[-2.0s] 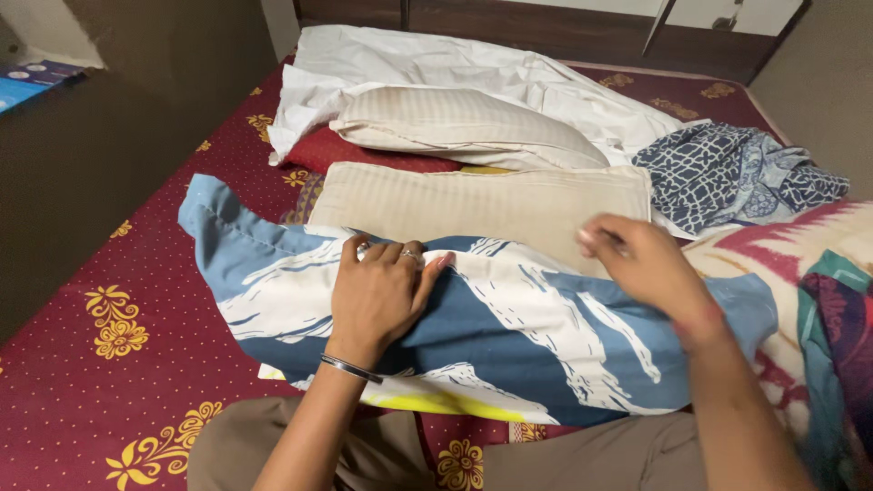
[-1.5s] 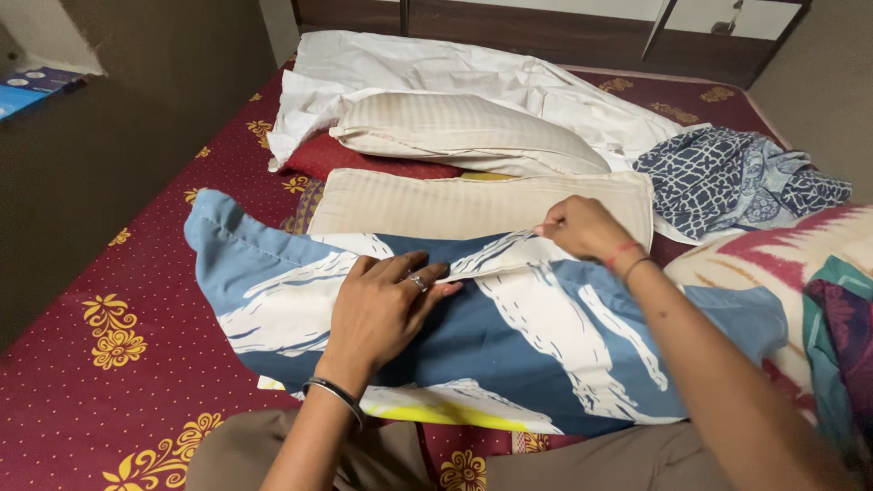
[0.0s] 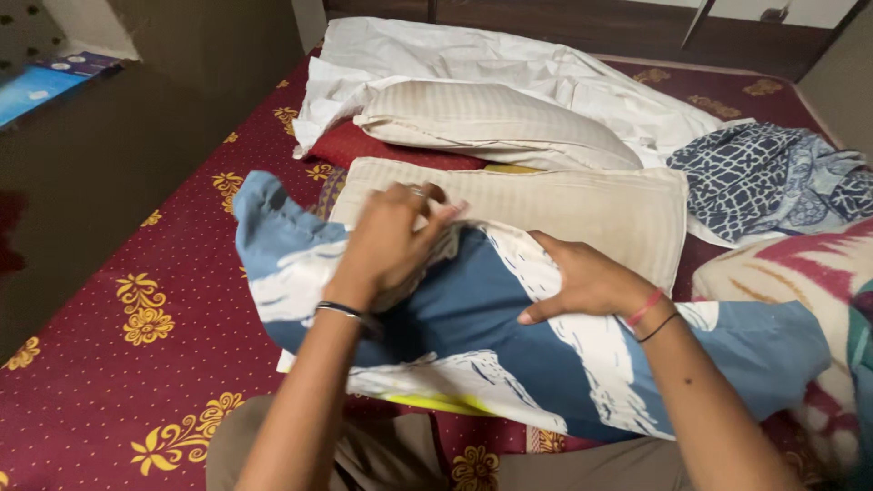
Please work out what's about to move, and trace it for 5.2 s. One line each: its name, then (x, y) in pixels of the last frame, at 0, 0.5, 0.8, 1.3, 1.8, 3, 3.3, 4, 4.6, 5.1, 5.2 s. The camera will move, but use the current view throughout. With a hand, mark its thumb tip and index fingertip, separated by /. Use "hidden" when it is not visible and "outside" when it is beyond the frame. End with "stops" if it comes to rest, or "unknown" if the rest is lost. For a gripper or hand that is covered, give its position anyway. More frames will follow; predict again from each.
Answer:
pillow in blue and white patterned pillowcase: (498, 322) (506, 316) (507, 310) (509, 301) (508, 297) (495, 291) (495, 291) (495, 295) (490, 293) stops
left hand: (449, 209)/(433, 204) (248, 184)/(256, 203) (218, 191)/(256, 209) (264, 249)/(259, 260) (285, 204)/(293, 225) (432, 204)/(396, 230) (427, 205)/(395, 230) (419, 212)/(388, 238) (416, 217)/(385, 240) stops
right hand: (522, 322)/(516, 240) (532, 305)/(514, 244) (532, 302)/(517, 239) (534, 290)/(516, 231) (534, 284)/(518, 224) (623, 338)/(604, 233) (701, 290)/(719, 258) (828, 303)/(807, 312) (713, 236)/(716, 231) (633, 216)/(630, 223) (618, 235)/(612, 235)

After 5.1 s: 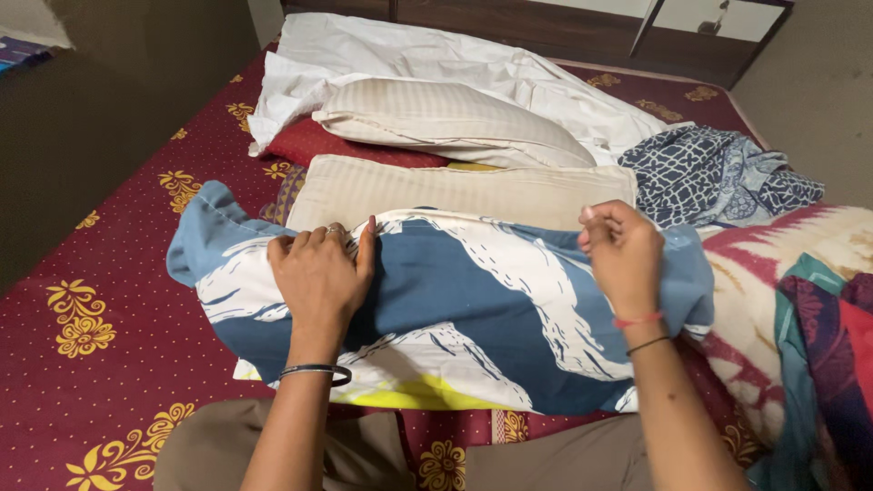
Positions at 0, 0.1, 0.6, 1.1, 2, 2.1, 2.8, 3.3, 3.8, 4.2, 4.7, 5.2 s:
pillow in blue and white patterned pillowcase: (445, 295) (445, 294) (441, 297) (442, 297) (441, 297) (442, 292) (440, 292) (451, 297) (460, 296) stops
left hand: (369, 225)/(339, 249) (370, 224)/(337, 242) (368, 225)/(337, 246) (369, 224)/(338, 246) (370, 224)/(341, 245) (367, 222)/(341, 244) (363, 222)/(334, 237) (371, 226)/(342, 242) (509, 271)/(483, 229) (405, 241)/(380, 216) (448, 243)/(416, 231) (193, 215)/(150, 213)
right hand: (582, 211)/(580, 218) (569, 229)/(564, 230) (548, 270)/(539, 261) (544, 274)/(541, 266) (577, 245)/(598, 261) (585, 237)/(618, 254) (704, 246)/(718, 254) (726, 240)/(714, 238) (541, 263)/(542, 240) (544, 270)/(541, 245) stops

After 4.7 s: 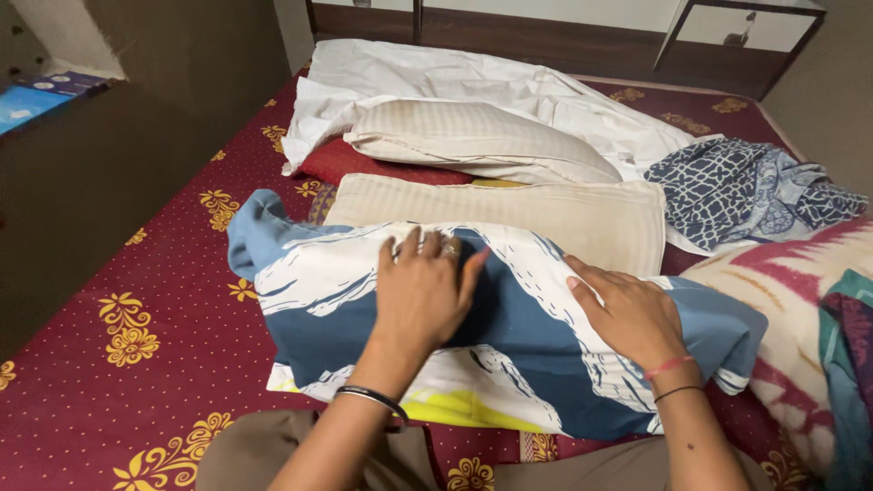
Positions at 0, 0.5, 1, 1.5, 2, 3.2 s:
pillow in blue and white patterned pillowcase: (491, 316) (492, 313) (489, 306) (488, 306) (491, 303) (480, 293)
left hand: (479, 258)/(447, 246) (238, 232)/(199, 230) (242, 219)/(252, 253) (442, 266)/(424, 224) (440, 289)/(412, 252) (438, 219)/(411, 241)
right hand: (575, 285)/(568, 259) (579, 282)/(570, 258) (574, 277)/(566, 252) (576, 278)/(566, 254) (574, 272)/(565, 252) (532, 271)/(534, 246)

